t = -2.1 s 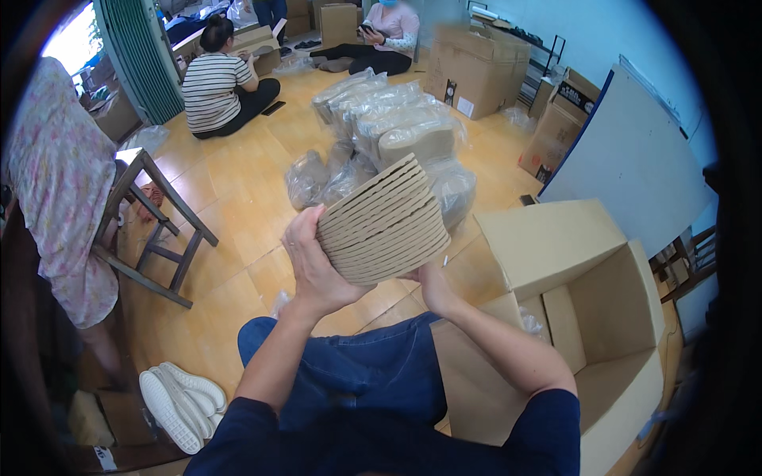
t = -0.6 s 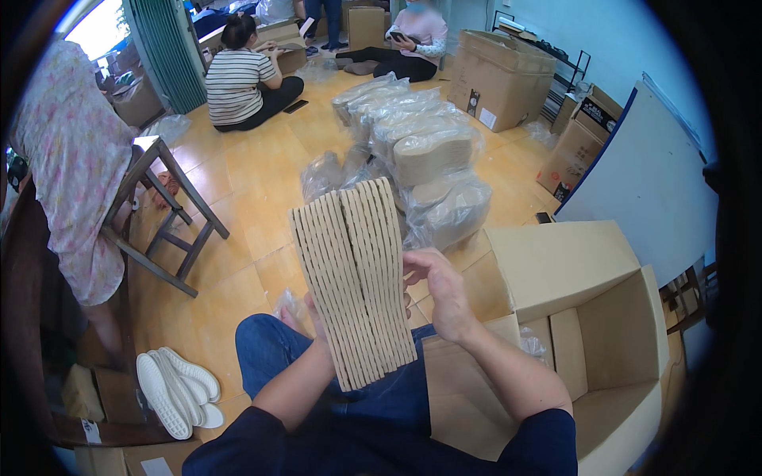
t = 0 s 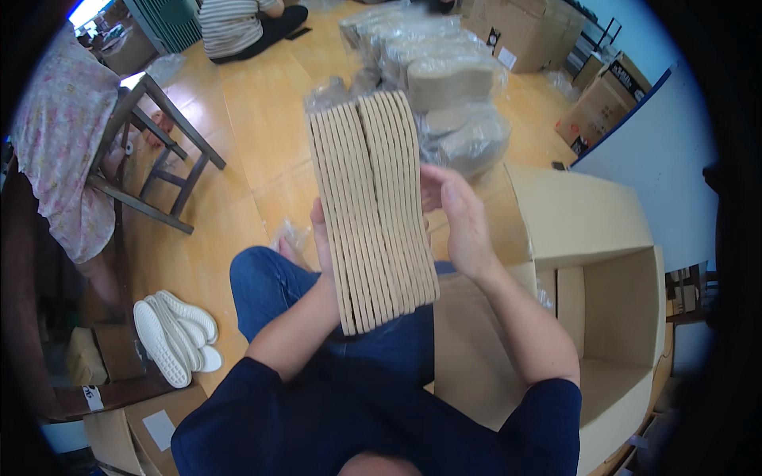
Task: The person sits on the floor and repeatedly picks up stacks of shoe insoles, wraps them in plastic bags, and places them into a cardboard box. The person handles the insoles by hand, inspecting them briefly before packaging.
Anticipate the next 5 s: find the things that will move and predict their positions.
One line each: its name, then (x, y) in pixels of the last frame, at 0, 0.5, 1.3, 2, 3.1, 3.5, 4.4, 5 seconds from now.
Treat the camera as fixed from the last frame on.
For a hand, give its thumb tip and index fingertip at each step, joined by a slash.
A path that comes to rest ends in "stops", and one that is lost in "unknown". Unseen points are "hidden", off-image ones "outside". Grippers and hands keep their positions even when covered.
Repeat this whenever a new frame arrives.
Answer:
stack of tan insoles: (374, 212) (414, 183) (453, 174) (434, 186) (432, 189) (415, 196) (390, 233) (414, 205)
clear plastic bag: (289, 237) (289, 237) (307, 208) (322, 184) (363, 201) (352, 182) (367, 167) (393, 162)
left hand: (318, 198)/(392, 184) (386, 176)/(411, 162) (303, 230)/(297, 226) (311, 189)/(311, 177) (408, 245)/(403, 236) (372, 224)/(373, 223) (330, 199)/(343, 148) (376, 247)/(364, 221)
right hand: (441, 184)/(417, 169) (418, 194)/(428, 153) (490, 156)/(437, 158) (457, 172)/(423, 187) (441, 170)/(415, 183) (417, 189)/(413, 188) (384, 243)/(403, 197) (431, 182)/(397, 202)

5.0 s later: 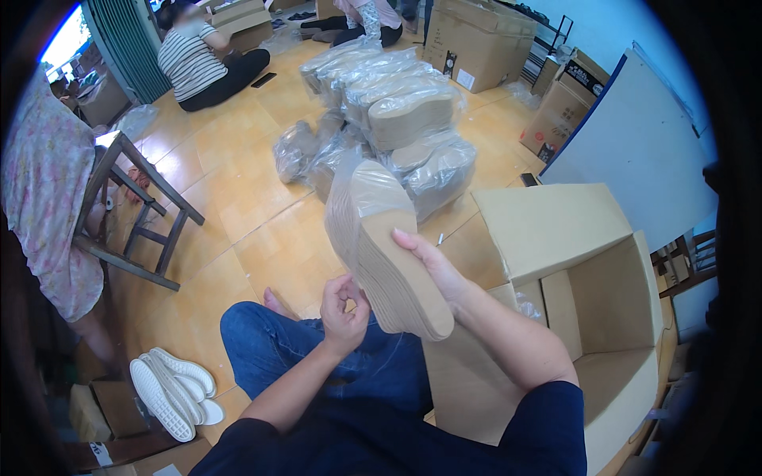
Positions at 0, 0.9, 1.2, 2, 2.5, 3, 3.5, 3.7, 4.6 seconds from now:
stack of tan insoles: (387, 250) (413, 225) (376, 255) (367, 254) (360, 280) (297, 245) (299, 246) (226, 217) (222, 161)
clear plastic bag: (363, 208) (412, 217) (379, 257) (379, 256) (366, 281) (308, 242) (300, 247) (227, 217) (224, 161)
left hand: (357, 292)/(342, 269) (360, 315)/(354, 283) (324, 241)/(354, 229) (357, 296)/(349, 250) (301, 259)/(324, 242) (236, 253)/(255, 223) (259, 283)/(264, 237) (232, 235)/(235, 200) (248, 160)/(237, 129)
right hand: (399, 227)/(370, 249) (405, 220)/(393, 216) (345, 266)/(384, 211) (361, 288)/(390, 215) (361, 300)/(365, 254) (444, 201)/(462, 171) (323, 342)/(346, 238) (304, 344)/(343, 225) (354, 283)/(402, 172)

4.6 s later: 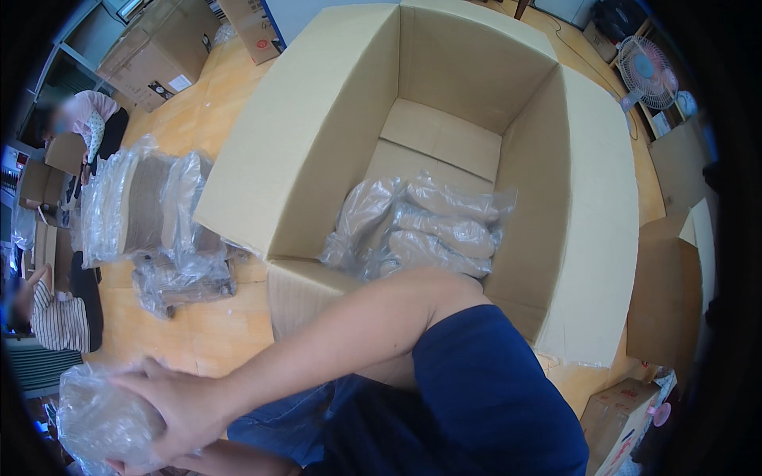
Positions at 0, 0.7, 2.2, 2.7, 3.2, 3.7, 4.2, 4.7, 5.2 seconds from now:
stack of tan insoles: (109, 419) (391, 189) (350, 236) (340, 239) (351, 238) (337, 242) (328, 244) (338, 240) (352, 235)
clear plastic bag: (109, 419) (393, 184) (352, 233) (342, 236) (354, 236) (339, 237) (328, 237) (337, 238) (353, 231)
left hand: (99, 441)/(91, 411) (311, 281)/(276, 228) (332, 284)/(296, 240) (332, 282)/(298, 242) (329, 281)/(296, 243) (329, 283)/(296, 244) (329, 285)/(300, 247) stops
right hand: (156, 451)/(113, 354) (425, 79)/(397, 99) (392, 198)/(404, 199) (408, 225)/(415, 218) (394, 253)/(397, 231) (376, 223)/(392, 215) (341, 190)/(356, 190) (363, 233)/(366, 222) (378, 162)/(390, 168)

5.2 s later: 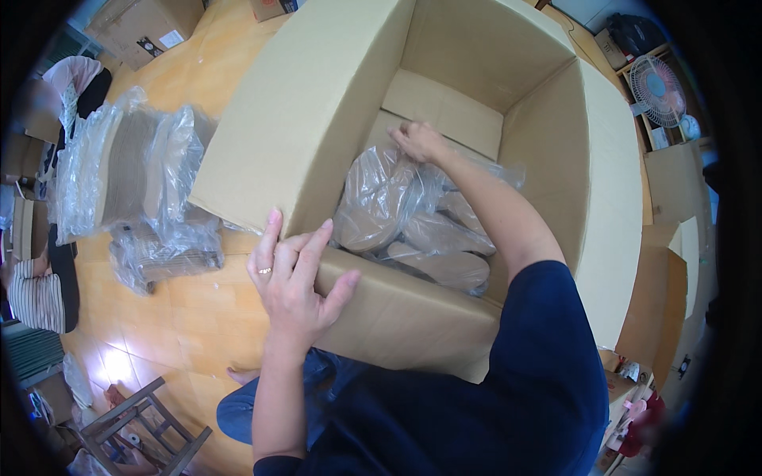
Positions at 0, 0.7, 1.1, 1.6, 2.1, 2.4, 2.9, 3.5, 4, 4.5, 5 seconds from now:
right hand: (392, 132)/(400, 140) (394, 145)/(387, 157) (397, 139)/(388, 166) (408, 174)/(405, 186) (414, 204)/(413, 197) (423, 179)/(432, 176) (396, 233)/(405, 216) (403, 242)/(408, 231) (401, 248)/(404, 228) (403, 247)/(406, 227) (405, 252)/(398, 232)

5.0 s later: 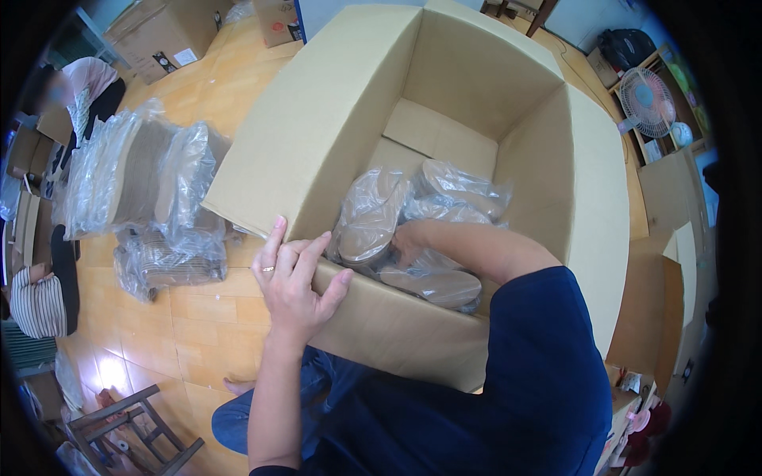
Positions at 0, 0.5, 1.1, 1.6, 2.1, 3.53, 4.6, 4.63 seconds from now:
stack of tan insoles: (141, 173) (141, 173) (141, 173) (141, 173) (141, 173) (141, 173) (195, 318) (198, 320)
clear plastic bag: (136, 170) (136, 170) (136, 170) (136, 170) (136, 170) (136, 170) (177, 298) (181, 301)
left hand: (349, 270)/(324, 237) (353, 270)/(327, 237) (356, 274)/(327, 239) (354, 278)/(324, 243) (353, 284)/(323, 244) (160, 217)/(145, 210) (135, 354)/(138, 345) (144, 359)/(148, 350)
right hand: (401, 270)/(395, 251) (400, 269)/(403, 252) (370, 252)/(376, 246) (374, 173)/(373, 187) (410, 192)/(418, 190) (247, 223)/(242, 217) (162, 300)/(154, 282) (167, 310)/(160, 291)

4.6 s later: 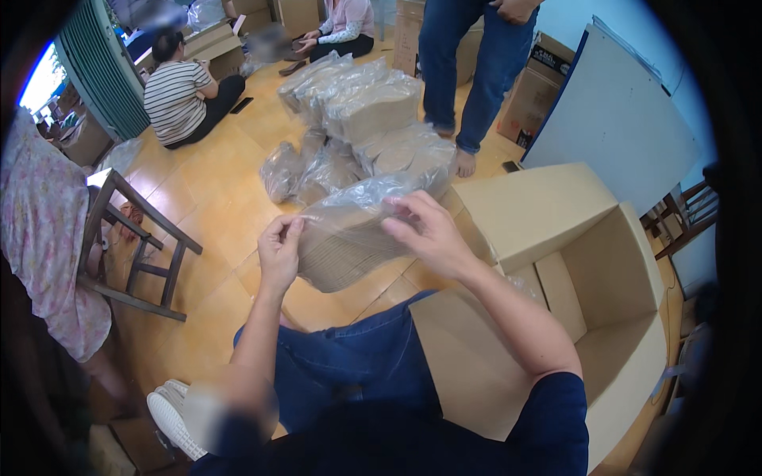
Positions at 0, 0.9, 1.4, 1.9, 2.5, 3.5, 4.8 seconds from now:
stack of tan insoles: (355, 244) (356, 313) (350, 315) (330, 326) (358, 289) (425, 225) (349, 259)
clear plastic bag: (360, 220) (358, 318) (357, 322) (343, 331) (381, 294) (258, 277) (283, 300)
left hand: (299, 217)/(306, 217) (334, 321)/(335, 308) (374, 352)/(377, 348) (396, 366)/(400, 359) (281, 257)/(295, 254) (245, 317)/(247, 318) (306, 249)/(347, 241)
right hand: (400, 214)/(397, 200) (340, 356)/(335, 348) (338, 316)/(345, 310) (320, 326)/(331, 307) (350, 271)/(341, 277) (476, 196)/(434, 190) (359, 243)/(376, 217)

